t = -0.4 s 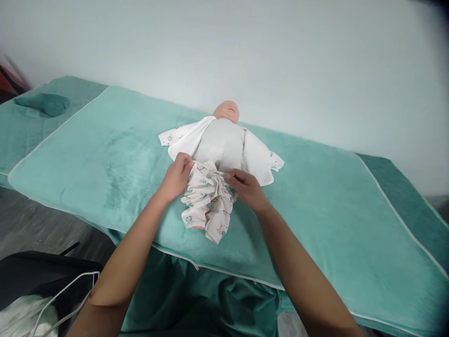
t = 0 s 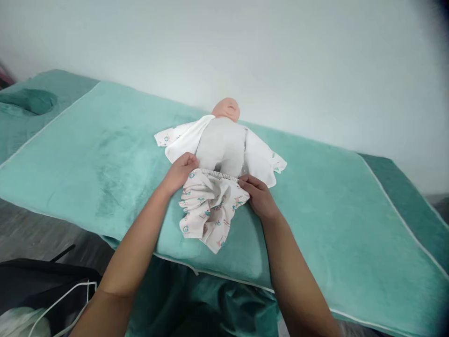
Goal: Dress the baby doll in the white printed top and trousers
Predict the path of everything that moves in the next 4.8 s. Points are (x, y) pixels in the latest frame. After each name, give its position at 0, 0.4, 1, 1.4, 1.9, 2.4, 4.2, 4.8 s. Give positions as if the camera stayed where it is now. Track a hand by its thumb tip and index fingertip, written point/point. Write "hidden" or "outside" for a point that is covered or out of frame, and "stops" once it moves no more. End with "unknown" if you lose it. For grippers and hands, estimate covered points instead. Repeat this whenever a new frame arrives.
white printed baby trousers: (212, 205) (212, 206) (213, 210) (213, 209) (212, 206) (216, 198) (216, 186) (215, 187)
left hand: (199, 161)/(196, 166) (193, 175)/(194, 172) (194, 196)/(194, 193) (192, 190)/(183, 188) (191, 177)/(184, 176) (195, 163)/(194, 167) (199, 141)/(202, 144) (197, 137)/(200, 137)
right hand: (238, 181)/(239, 187) (239, 187)/(238, 184) (237, 191)/(240, 190) (239, 186)/(240, 186) (232, 193)/(236, 189) (237, 184)/(236, 183) (238, 145)/(241, 153) (246, 145)/(245, 148)

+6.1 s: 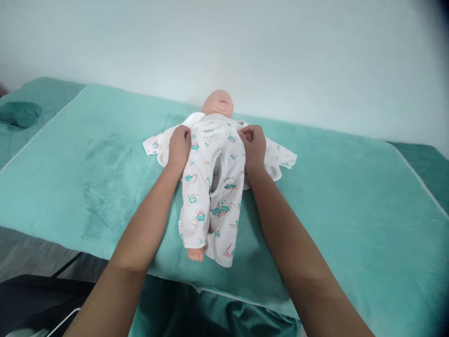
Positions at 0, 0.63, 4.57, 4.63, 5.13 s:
white printed baby trousers: (213, 187) (214, 187) (212, 187) (213, 187) (218, 196)
left hand: (189, 135)/(191, 137) (189, 144)/(190, 145) unknown
right hand: (239, 133)/(243, 134) (237, 152)/(239, 154) (228, 161)/(228, 153) (227, 160)/(227, 152) (231, 158)/(229, 157)

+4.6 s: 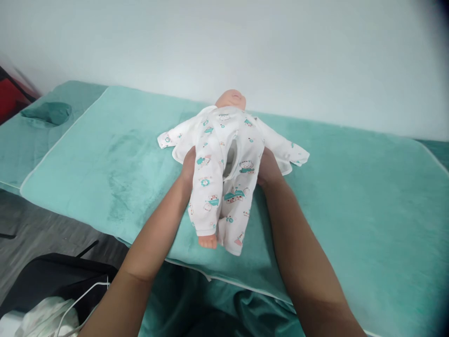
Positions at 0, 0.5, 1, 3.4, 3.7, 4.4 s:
white printed baby trousers: (225, 178) (230, 187) (227, 184) (231, 185) stops

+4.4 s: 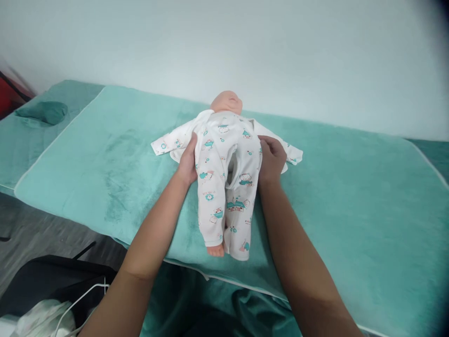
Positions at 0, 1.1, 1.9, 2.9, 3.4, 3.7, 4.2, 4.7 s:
white printed baby trousers: (227, 183) (225, 185) (222, 181) (218, 186) (220, 182) (222, 188) stops
left hand: (196, 132)/(212, 131) (192, 163)/(200, 151) (206, 247)/(202, 226) (178, 250)/(186, 239) (217, 262)/(227, 251) (221, 264)/(233, 263) (188, 235)/(196, 229) (196, 176)/(201, 167)
right hand: (260, 143)/(256, 140) (231, 124)/(230, 123) (221, 248)/(216, 238) (207, 262)/(200, 261) (237, 254)/(235, 247) (252, 271)/(248, 270) (256, 262)/(254, 260) (240, 186)/(232, 181)

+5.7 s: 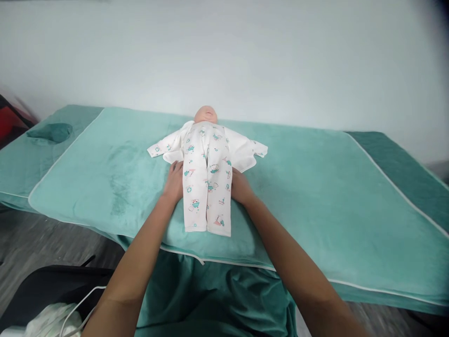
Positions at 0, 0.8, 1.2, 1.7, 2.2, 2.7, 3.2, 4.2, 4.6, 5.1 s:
white printed baby top: (208, 146) (208, 146) (207, 147) (207, 149) (204, 149) (205, 150) (204, 150) (203, 151) (205, 157) (207, 157)
left hand: (192, 175)/(196, 164) (186, 174)/(190, 166) (173, 170)/(177, 166) (169, 160)/(165, 153) (165, 161)/(165, 153) (165, 161)/(162, 152) (167, 162)/(167, 154) (202, 175)/(209, 175) (198, 126)/(203, 126) (204, 125)/(205, 127)
right hand: (219, 180)/(216, 179) (220, 180)/(215, 179) (234, 173)/(231, 176) (247, 161)/(250, 155) (215, 170)/(203, 161) (227, 182)/(224, 180) (209, 135)/(207, 135) (215, 127)/(214, 124) (203, 130)/(210, 131) (209, 127)/(208, 125)

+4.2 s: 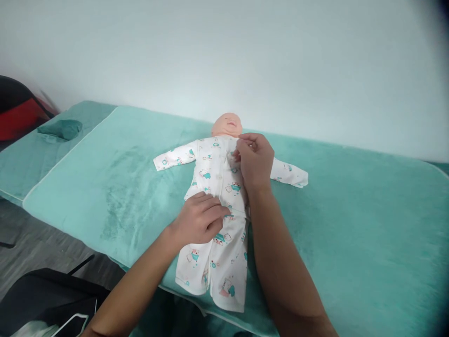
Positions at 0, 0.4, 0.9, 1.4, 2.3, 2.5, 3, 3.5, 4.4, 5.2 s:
left hand: (215, 211)/(226, 214) (216, 139)/(223, 138) (224, 138)/(226, 141) (227, 136)/(229, 133) (227, 147)/(225, 132) (229, 146)/(225, 133) (220, 147)/(221, 135) (216, 163)/(219, 164) (224, 155)/(225, 157) (222, 158)/(222, 158)
right hand: (240, 145)/(239, 140) (223, 144)/(232, 147) (232, 142)/(230, 139) (229, 146)/(230, 140) (223, 155)/(229, 142) (224, 156)/(228, 142) (224, 153)/(225, 136) (219, 165)/(225, 168) (227, 159)/(230, 160) (223, 164)/(228, 157)

